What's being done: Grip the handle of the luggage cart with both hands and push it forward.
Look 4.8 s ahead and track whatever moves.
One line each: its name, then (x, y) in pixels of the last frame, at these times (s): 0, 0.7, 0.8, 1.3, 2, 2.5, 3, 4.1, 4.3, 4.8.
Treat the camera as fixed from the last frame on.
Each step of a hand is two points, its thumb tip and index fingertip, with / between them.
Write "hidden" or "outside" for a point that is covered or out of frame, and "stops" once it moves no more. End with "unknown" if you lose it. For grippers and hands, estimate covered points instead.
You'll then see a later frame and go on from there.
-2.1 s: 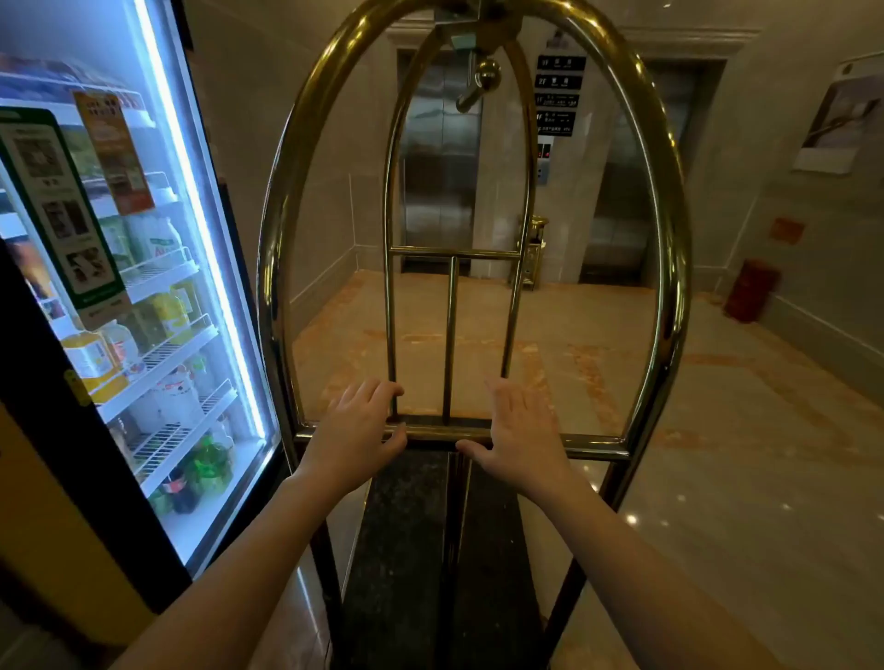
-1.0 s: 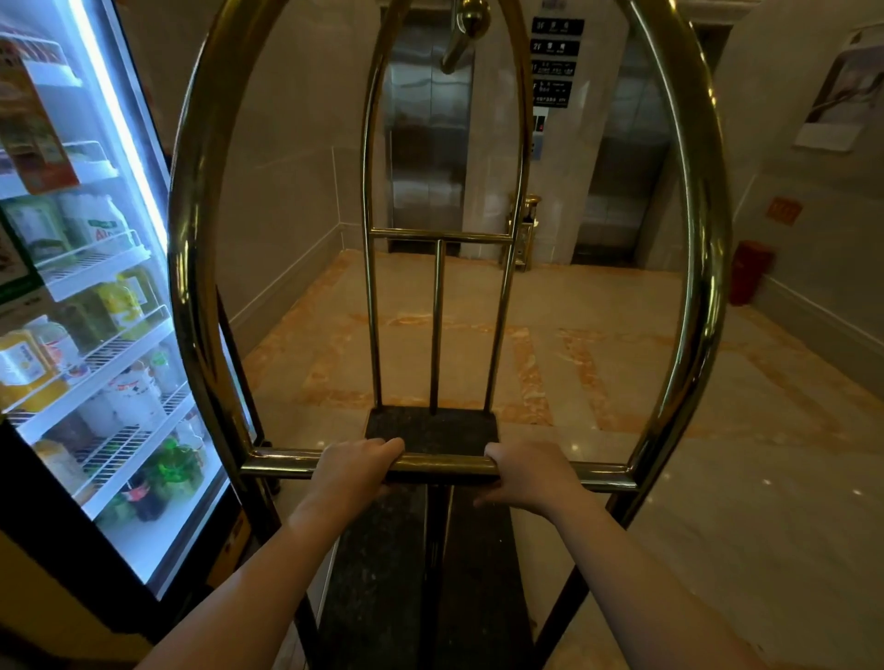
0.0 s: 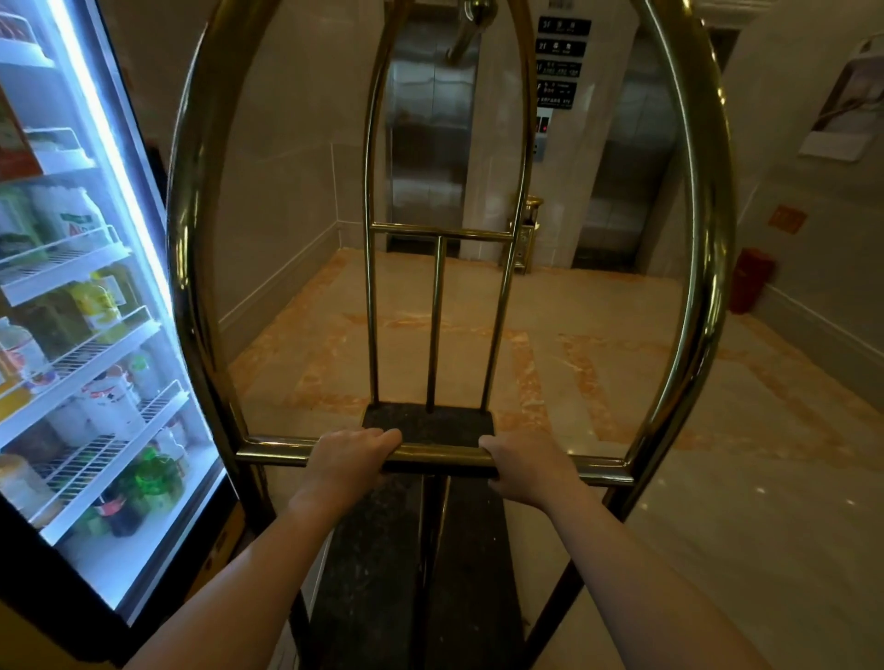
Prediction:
brass luggage cart: (435, 457) (458, 377) (461, 369) (451, 326) (430, 278) (436, 254) (440, 238) (439, 208) (440, 204) (439, 197)
left hand: (389, 473)/(391, 451) (429, 387)/(433, 367) (431, 378)/(434, 360) (421, 339)/(423, 324) (408, 285)/(409, 277) (415, 263)/(416, 256) (419, 245)/(421, 239) (426, 216)/(426, 210) (426, 212)/(426, 207) (426, 203)/(426, 199)
right hand: (490, 470)/(489, 461) (502, 385)/(504, 382) (501, 377)/(502, 373) (477, 339)/(478, 331) (451, 289)/(453, 282) (453, 263)/(455, 258) (454, 244)/(457, 240) (452, 215)/(453, 212) (451, 210)/(453, 207) (450, 203)/(451, 200)

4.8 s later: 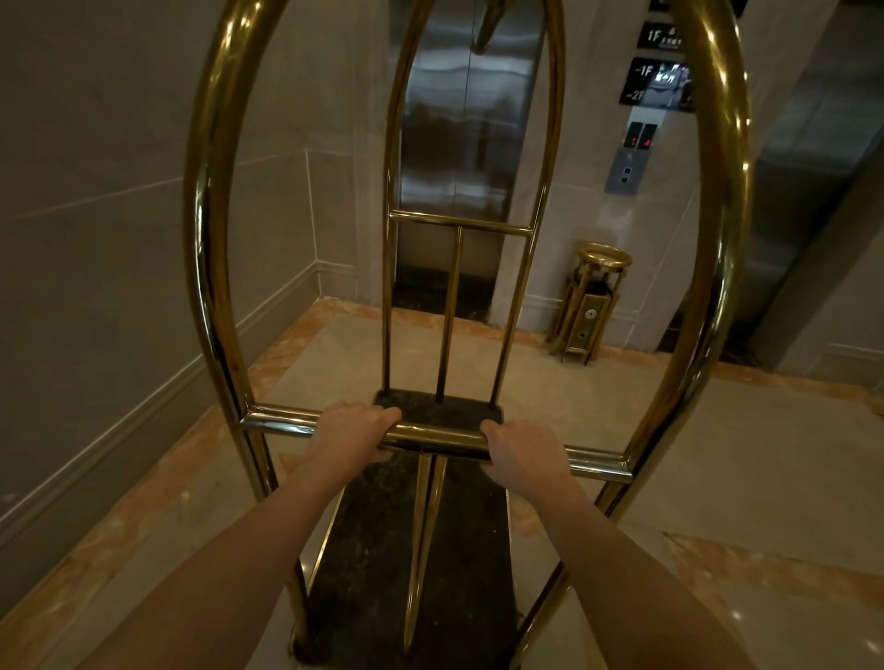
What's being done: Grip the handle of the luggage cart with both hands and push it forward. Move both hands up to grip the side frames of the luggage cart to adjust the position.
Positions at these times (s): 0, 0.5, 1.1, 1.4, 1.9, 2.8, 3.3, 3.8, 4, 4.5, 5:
brass luggage cart: (437, 439) (439, 360) (450, 308) (453, 291) (449, 264) (449, 236) (454, 229) (454, 228) (455, 227) (454, 213) (454, 214)
left hand: (393, 441)/(394, 422) (408, 363)/(409, 350) (423, 311)/(424, 300) (428, 294)/(431, 282) (426, 267)/(430, 257) (429, 240)/(433, 230) (437, 229)/(439, 221) (439, 227)/(440, 220) (444, 226)/(442, 218) (397, 140)/(383, 128) (393, 145)/(386, 138)
right hand: (476, 447)/(482, 432) (470, 371)/(477, 361) (476, 315)/(481, 307) (476, 293)/(480, 288) (470, 268)/(472, 262) (466, 238)/(468, 233) (470, 233)/(472, 228) (476, 234)/(475, 228) stops

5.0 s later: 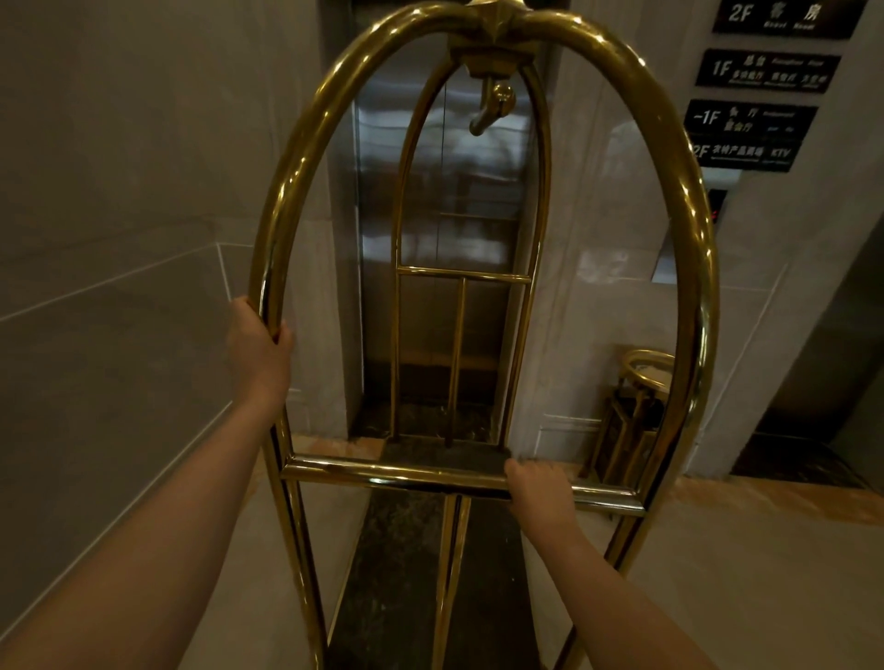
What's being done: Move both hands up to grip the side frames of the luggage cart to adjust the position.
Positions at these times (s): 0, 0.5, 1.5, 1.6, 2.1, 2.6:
left hand: (284, 323)/(263, 308) (283, 324)/(263, 309) (289, 318)/(265, 307) (288, 317)/(265, 308) (289, 316)/(265, 306) (317, 335)/(290, 306)
right hand: (515, 500)/(511, 485) (543, 414)/(556, 400) (668, 356)/(709, 328) (667, 356)/(709, 327) (666, 353)/(709, 328) (652, 364)/(700, 338)

